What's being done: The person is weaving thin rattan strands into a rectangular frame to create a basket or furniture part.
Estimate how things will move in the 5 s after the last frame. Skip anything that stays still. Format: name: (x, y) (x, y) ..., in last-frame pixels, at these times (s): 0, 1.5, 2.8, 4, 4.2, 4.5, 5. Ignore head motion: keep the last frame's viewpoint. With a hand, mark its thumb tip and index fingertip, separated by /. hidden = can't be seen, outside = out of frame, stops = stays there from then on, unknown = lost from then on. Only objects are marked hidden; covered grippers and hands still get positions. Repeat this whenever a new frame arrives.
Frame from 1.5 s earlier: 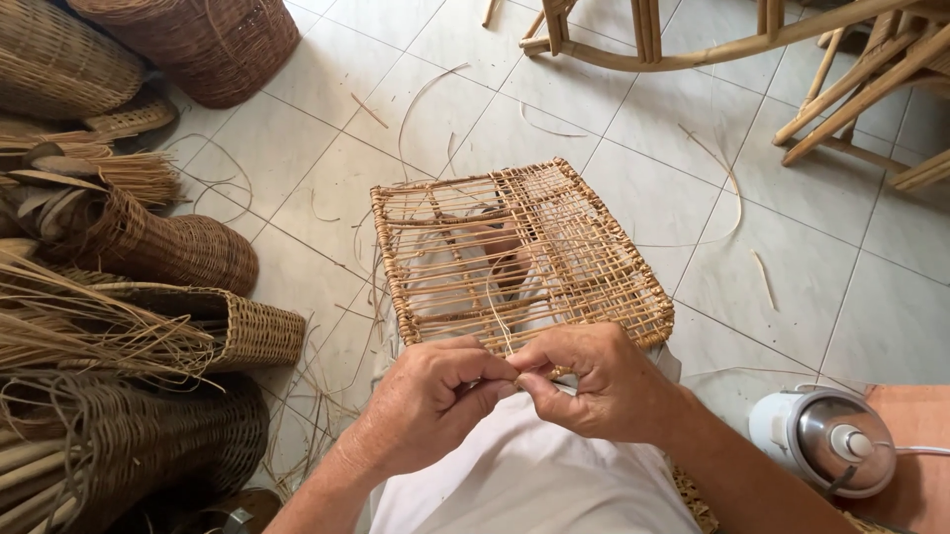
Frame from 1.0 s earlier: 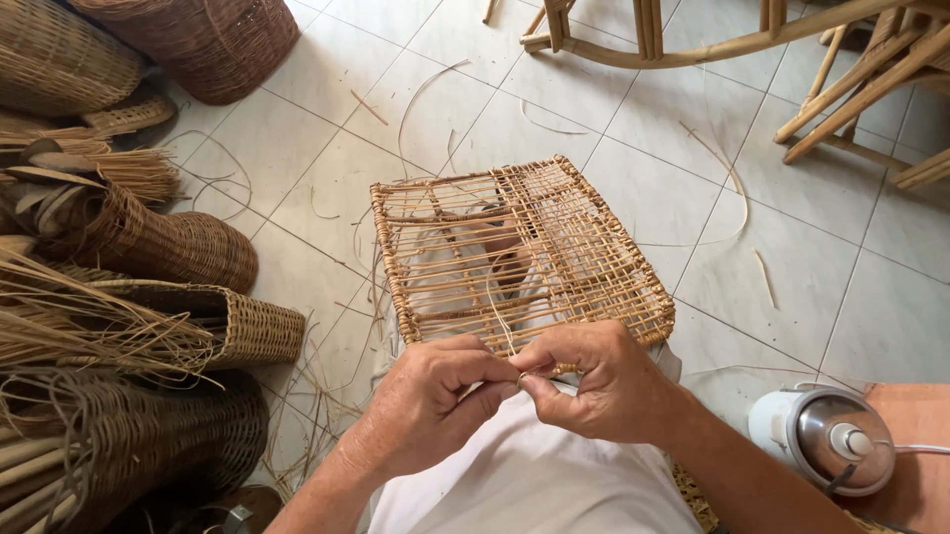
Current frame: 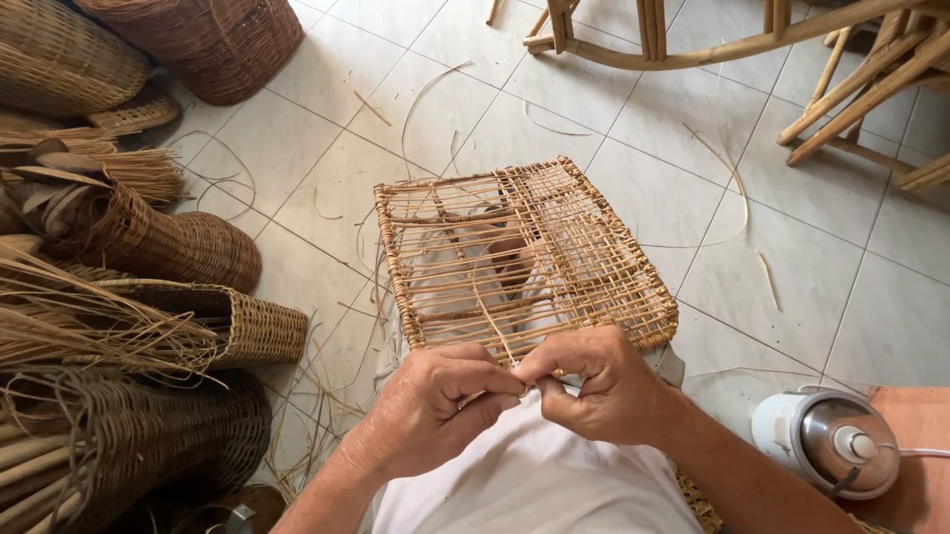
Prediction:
rectangular woven rattan frame: (520, 260) (520, 260) (520, 260) (531, 267) (511, 253) (490, 207) (517, 141)
long thin rattan strand: (496, 326) (529, 354) hidden (680, 344) (673, 337) (682, 288) (658, 270)
left hand: (505, 403)/(518, 397) (473, 386)/(471, 392) (446, 320)/(448, 324) (526, 364)/(541, 330) (487, 311)/(512, 276) (467, 226)/(500, 195) (497, 52)/(543, 10)
right hand: (550, 389)/(517, 382) (604, 318)/(614, 313) (739, 270)/(759, 220) (650, 247)/(623, 250) (646, 227)/(617, 241) (692, 188)/(649, 178) (689, 278)/(657, 262)

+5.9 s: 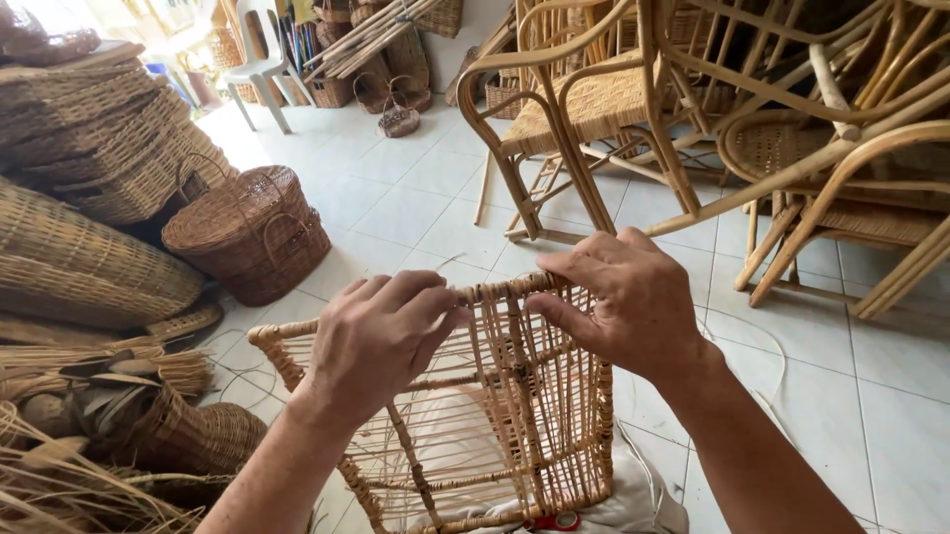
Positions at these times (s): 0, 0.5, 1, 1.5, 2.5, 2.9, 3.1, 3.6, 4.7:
rectangular woven rattan frame: (468, 403) (466, 408) (458, 412) (464, 402) (485, 428) (486, 423) stops
long thin rattan strand: (631, 442) (638, 452) (623, 443) (626, 458) (546, 451) (529, 466) (517, 464) (475, 432) (485, 460)
short flat rattan strand: (416, 281) (362, 179) (375, 182) (425, 178) (472, 450) (487, 437) (479, 432) (487, 430) (477, 451)
left hand: (465, 306)/(454, 295) (464, 293)/(444, 304) (473, 294)/(444, 305) (472, 269)/(451, 284) (519, 520)/(507, 527) (522, 502)/(510, 511) (519, 500)/(512, 510) (530, 504)/(520, 514) (463, 447)/(470, 443)
right hand: (530, 300)/(545, 256) (506, 314)/(522, 241) (468, 303)/(485, 302) (517, 346)/(524, 313) (572, 458)/(570, 483) (551, 466)/(538, 464) (540, 470)/(530, 466) (496, 435)/(492, 438) (502, 479)/(500, 480)

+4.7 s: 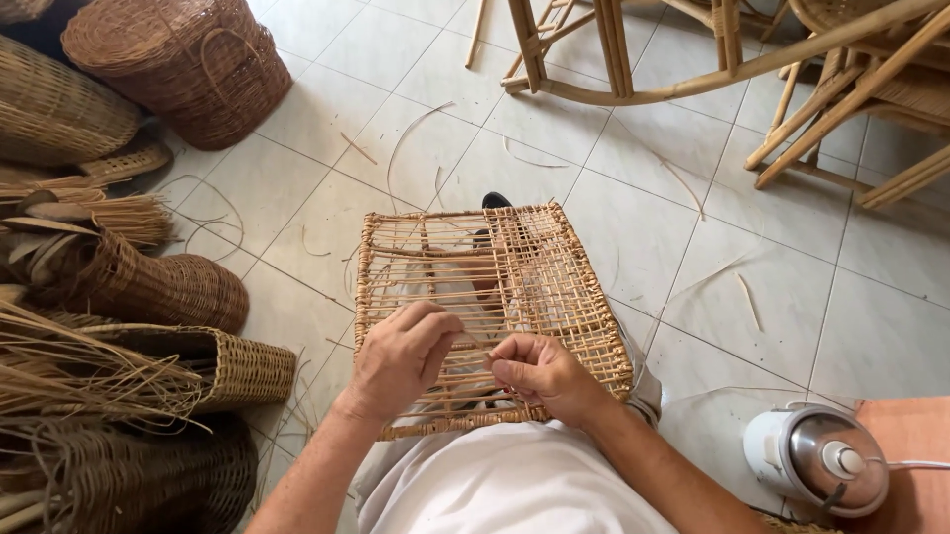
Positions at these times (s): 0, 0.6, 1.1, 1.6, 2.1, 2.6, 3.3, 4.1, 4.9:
long thin rattan strand: (478, 347) (477, 356) (486, 350) (490, 353) (487, 366) (491, 371) (478, 365) (482, 373) (483, 351)
left hand: (455, 335)/(462, 330) (480, 389)/(478, 386) (493, 360)/(488, 369) (491, 391)/(488, 380) (476, 404)/(480, 390) (469, 395)/(465, 389) (478, 396)/(475, 388) (474, 398)/(470, 400) (471, 360)/(468, 364)
right hand: (494, 366)/(493, 366) (490, 372)/(480, 364) (486, 381)/(489, 393) (500, 370)/(501, 384) (493, 399)/(499, 401) (492, 395)/(494, 395) (494, 389)/(490, 392) (494, 399)/(473, 369) (482, 369)/(477, 368)

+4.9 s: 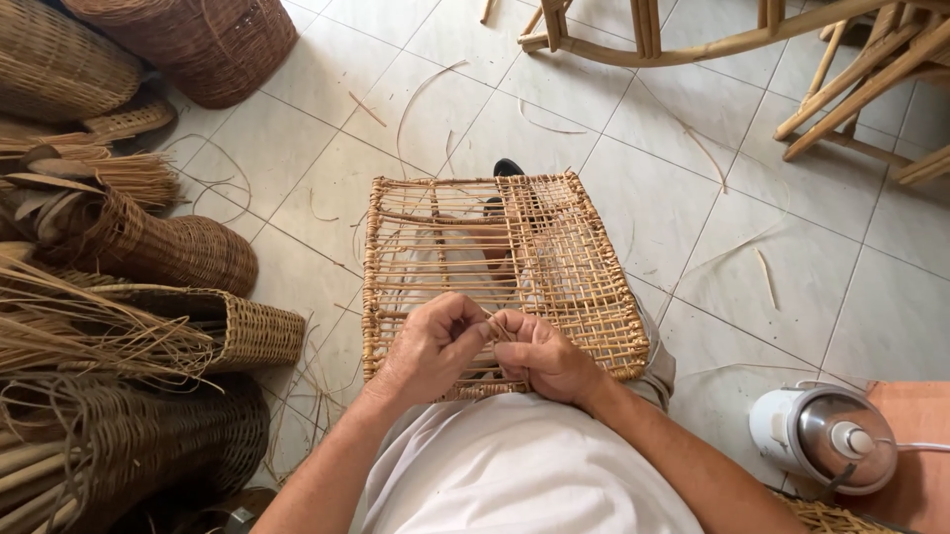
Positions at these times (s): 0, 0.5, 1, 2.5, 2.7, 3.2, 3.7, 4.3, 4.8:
long thin rattan strand: (497, 325) (494, 327) (483, 319) (475, 316) (477, 314) (475, 317) (475, 321) (499, 308) (514, 275)
left hand: (486, 333)/(482, 337) (484, 339)/(474, 348) (473, 340)/(464, 343) (491, 345)/(480, 327) (487, 336)/(479, 325) (470, 324)/(470, 333) (467, 340)/(472, 333) (493, 324)/(499, 297) (533, 404)/(527, 379)
right hand: (496, 343)/(491, 341) (487, 345)/(483, 324) (505, 319)/(492, 330) (482, 342)/(482, 343) (484, 345)/(479, 344) (479, 352)/(479, 350) (481, 355)/(481, 354) (500, 327)/(502, 331) (516, 301)/(521, 304)

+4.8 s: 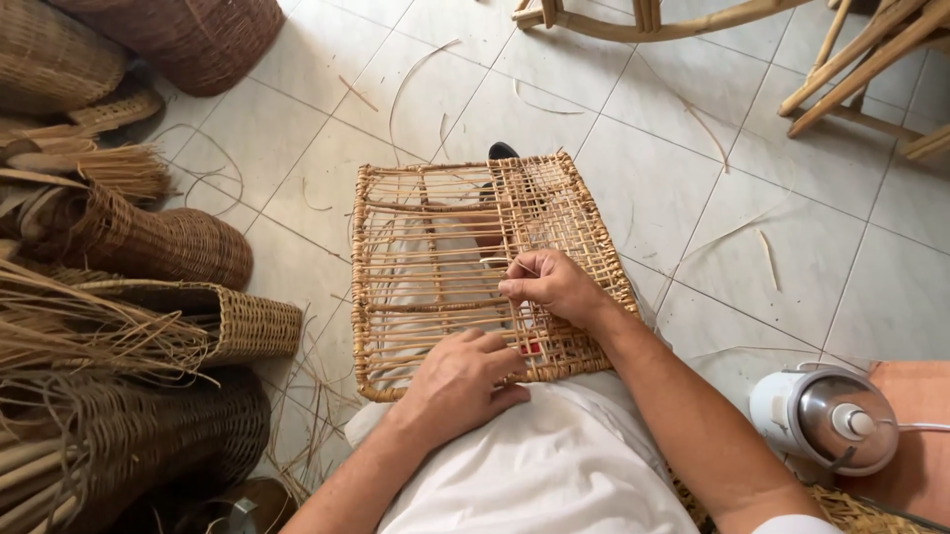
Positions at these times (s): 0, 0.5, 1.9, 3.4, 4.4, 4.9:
rectangular woven rattan frame: (482, 273) (482, 273) (439, 281) (447, 288) (517, 289) (494, 298)
long thin rattan strand: (502, 263) (525, 285) (418, 271) (552, 192) (641, 257) (514, 301)
left hand: (522, 394)/(516, 369) (460, 439)/(478, 419) (415, 374)/(431, 371) (396, 384)/(429, 381) (384, 317)/(407, 326) (369, 315)/(390, 319)
right hand: (504, 289)/(509, 293) (526, 255)/(527, 248) (415, 292)/(423, 294) (558, 175)/(559, 202) (667, 268)/(649, 260) (509, 303)/(519, 319)

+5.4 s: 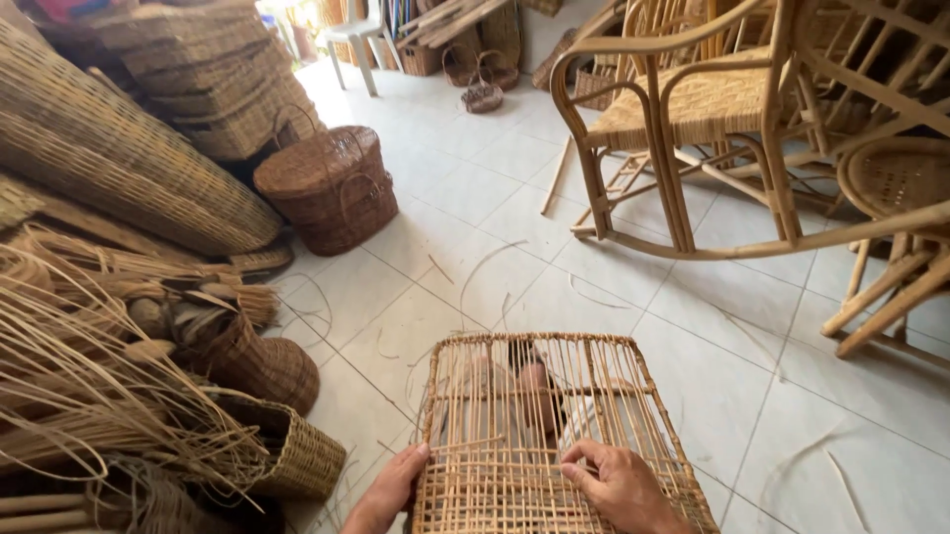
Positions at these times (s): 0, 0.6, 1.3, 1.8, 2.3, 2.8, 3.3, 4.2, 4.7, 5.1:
rectangular woven rattan frame: (549, 442) (547, 421) (547, 414) (545, 419) (548, 442) (547, 438) stops
long thin rattan strand: (573, 464) (571, 461) (573, 460) (568, 453) (563, 451) (556, 439) (528, 453) (527, 506) (533, 505) (532, 515)
left hand: (423, 444)/(434, 471) (429, 437)/(437, 456) (432, 438)/(438, 458) (431, 434)/(442, 451) (429, 442)/(425, 444) (430, 447)/(424, 441) (515, 474)/(518, 447) (481, 470)/(477, 481) (526, 518)/(520, 525) (522, 524)/(515, 531)
right hand: (568, 467)/(568, 471) (567, 469)/(572, 472) (573, 465)/(577, 468) (570, 461)/(575, 465) (573, 459)/(569, 466) (584, 439)/(564, 448) (543, 459)/(523, 399) (556, 521)/outside (550, 509)/(544, 518) (547, 522)/(543, 528)

